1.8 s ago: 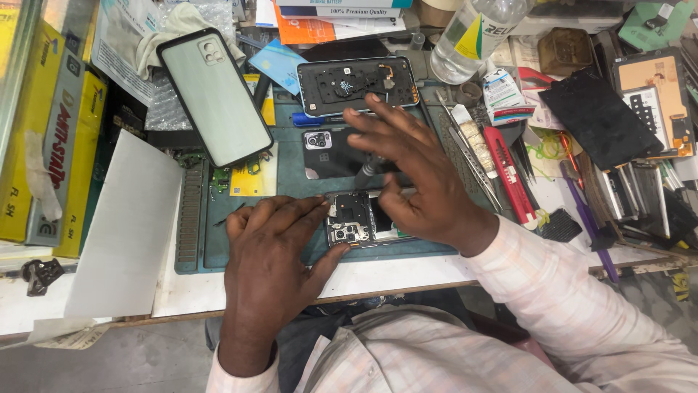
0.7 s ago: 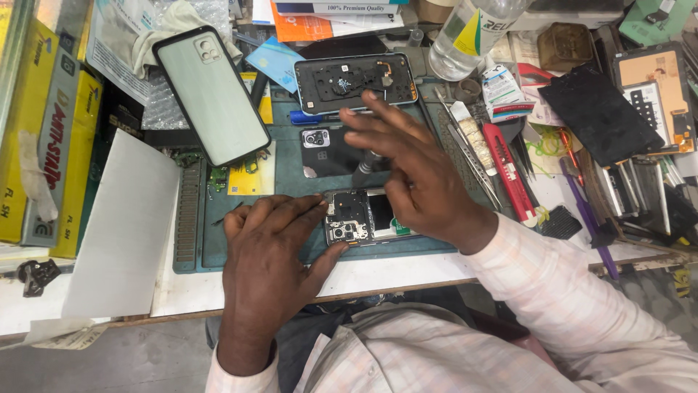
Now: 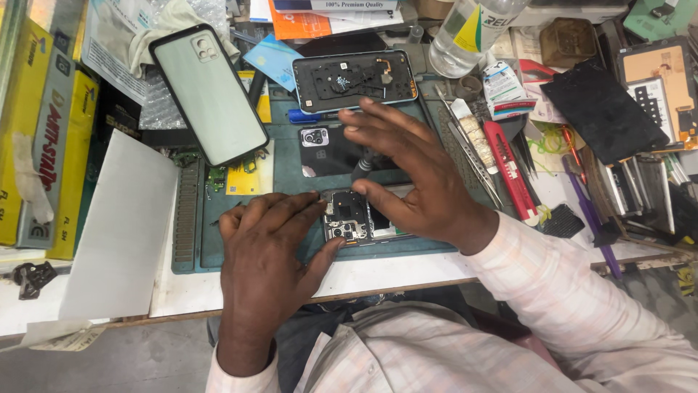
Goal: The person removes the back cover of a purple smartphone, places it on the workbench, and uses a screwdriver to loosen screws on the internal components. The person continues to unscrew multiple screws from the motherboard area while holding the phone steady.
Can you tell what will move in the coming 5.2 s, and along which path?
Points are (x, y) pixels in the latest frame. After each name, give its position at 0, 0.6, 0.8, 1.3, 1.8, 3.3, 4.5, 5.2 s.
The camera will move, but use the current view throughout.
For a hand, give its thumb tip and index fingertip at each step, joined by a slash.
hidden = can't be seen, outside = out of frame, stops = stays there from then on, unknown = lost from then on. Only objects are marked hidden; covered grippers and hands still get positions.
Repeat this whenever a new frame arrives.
grey precision screwdriver: (363, 168) (365, 166) (371, 160) (417, 113) (417, 110) (376, 200) (365, 213) (357, 223)
right hand: (363, 186)/(349, 134) (365, 181)/(354, 117) (374, 177)/(364, 108) (398, 132)/(406, 89) (404, 116)/(408, 105) (371, 223)/(365, 177) (359, 239)/(357, 193) (355, 252)/(355, 210)

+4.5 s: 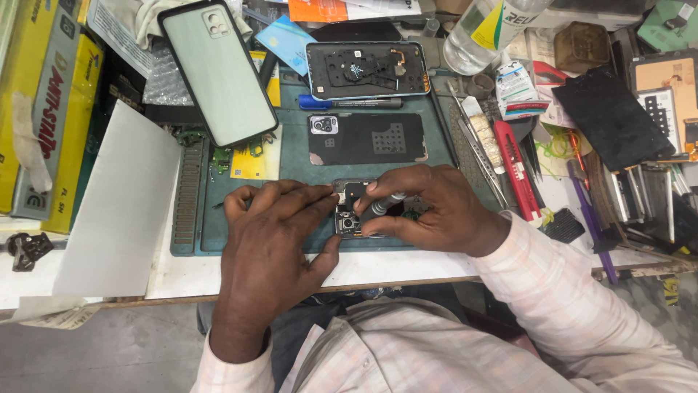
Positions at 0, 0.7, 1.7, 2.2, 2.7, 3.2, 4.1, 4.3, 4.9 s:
grey precision screwdriver: (378, 207) (370, 217) (363, 224) (366, 218) (367, 207) (368, 213) (367, 214) (358, 216) (353, 219)
left hand: (335, 242)/(333, 196) (334, 240)/(332, 196) (335, 241)/(332, 195) (335, 240)/(332, 197) (335, 238)/(333, 196) (336, 242)/(333, 196) (333, 249)/(333, 205) (327, 251)/(324, 207) (325, 252)/(322, 209)
right hand: (369, 233)/(372, 186) (365, 247)/(370, 203) (362, 244)/(352, 211) (371, 227)/(347, 201) (378, 216)/(349, 185) (394, 210)/(346, 184) (384, 217)/(349, 182) (376, 214)/(343, 177) (372, 223)/(342, 182)

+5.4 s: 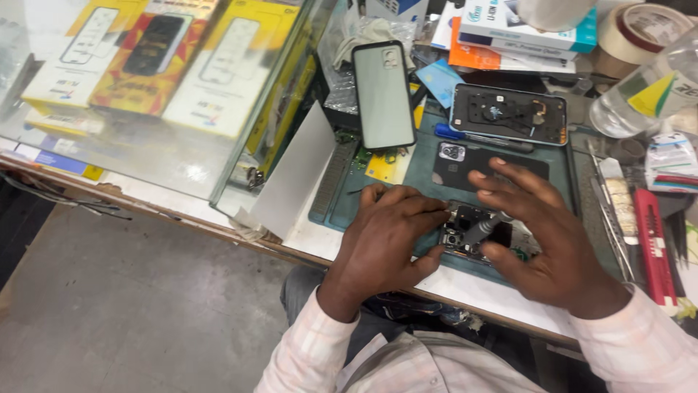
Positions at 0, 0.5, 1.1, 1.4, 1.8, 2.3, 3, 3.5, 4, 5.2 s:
grey precision screwdriver: (480, 230) (484, 227) (503, 204) (548, 168) (572, 156) (570, 156) (491, 217) (481, 225) (473, 236) (477, 227)
right hand: (501, 240)/(482, 196) (474, 255)/(485, 190) (498, 221)/(508, 158) (527, 191)/(581, 114) (549, 166)/(557, 150) (552, 159)/(555, 152) (480, 235)/(488, 188) (469, 246)/(476, 205) (469, 251)/(464, 219) (490, 234)/(469, 193)

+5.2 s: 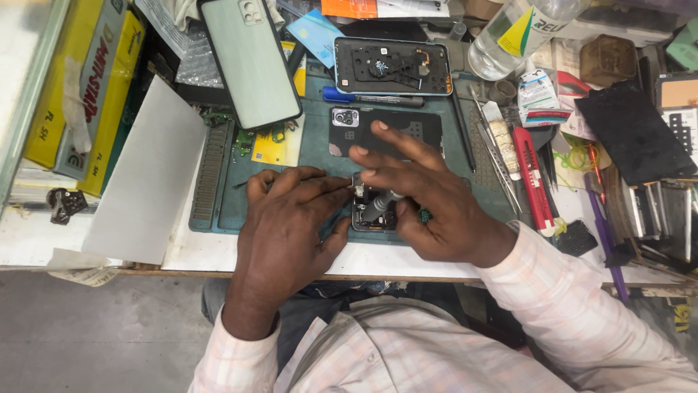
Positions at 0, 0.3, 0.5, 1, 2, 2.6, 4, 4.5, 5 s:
grey precision screwdriver: (378, 205) (379, 204) (380, 205) (378, 204) (380, 205) (425, 135) (446, 121) (389, 189) (385, 188)
left hand: (345, 225)/(349, 193) (344, 224)/(347, 193) (344, 225)/(348, 194) (344, 225)/(348, 194) (345, 226)/(348, 193) (344, 226)/(347, 193) (348, 226)/(350, 191) (350, 231)/(352, 196) (351, 230)/(349, 208)
right hand: (394, 208)/(363, 172) (393, 217)/(364, 177) (392, 207)/(364, 176) (394, 206)/(365, 172) (372, 232)/(367, 171) (411, 160)/(443, 80) (427, 130)/(440, 109) (380, 207)/(389, 162) (374, 210)/(383, 165)

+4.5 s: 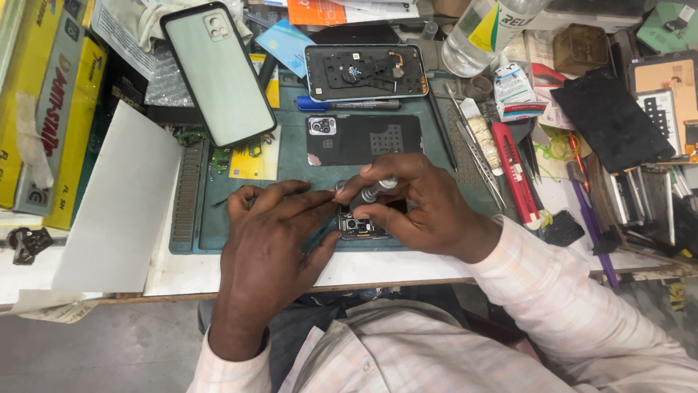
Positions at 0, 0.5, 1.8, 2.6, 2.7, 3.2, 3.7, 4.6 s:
grey precision screwdriver: (369, 194) (365, 194) (360, 201) (368, 195) (369, 195) (366, 201) (359, 213) (362, 187)
left hand: (335, 239)/(335, 204) (337, 238)/(332, 215) stops
right hand: (362, 213)/(365, 168) (357, 216)/(360, 172) (355, 220)/(338, 178) (355, 222)/(351, 171) (356, 222)/(352, 170) (352, 230)/(353, 180) (352, 235)/(335, 193) (381, 197)/(342, 144)

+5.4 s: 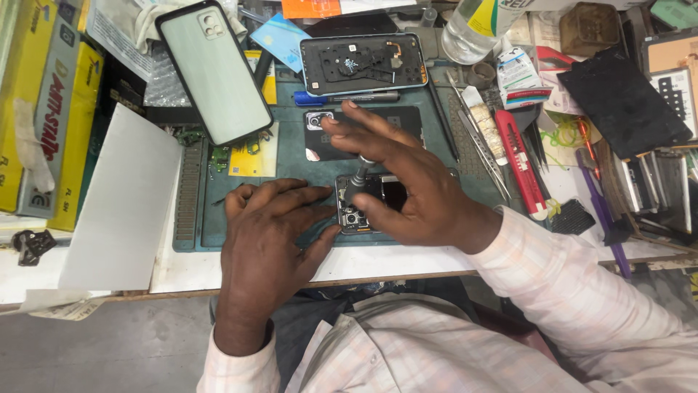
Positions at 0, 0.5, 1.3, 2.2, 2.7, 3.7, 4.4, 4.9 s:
grey precision screwdriver: (358, 181) (358, 181) (380, 149) (435, 91) (423, 105) (370, 180) (365, 192) (376, 181)
right hand: (376, 192)/(336, 142) (378, 189)/(336, 142) (377, 172)/(376, 89) (419, 91)/(427, 81) (404, 119)/(416, 102) (360, 206)/(353, 159) (350, 217)/(345, 169) (353, 209)/(355, 156)

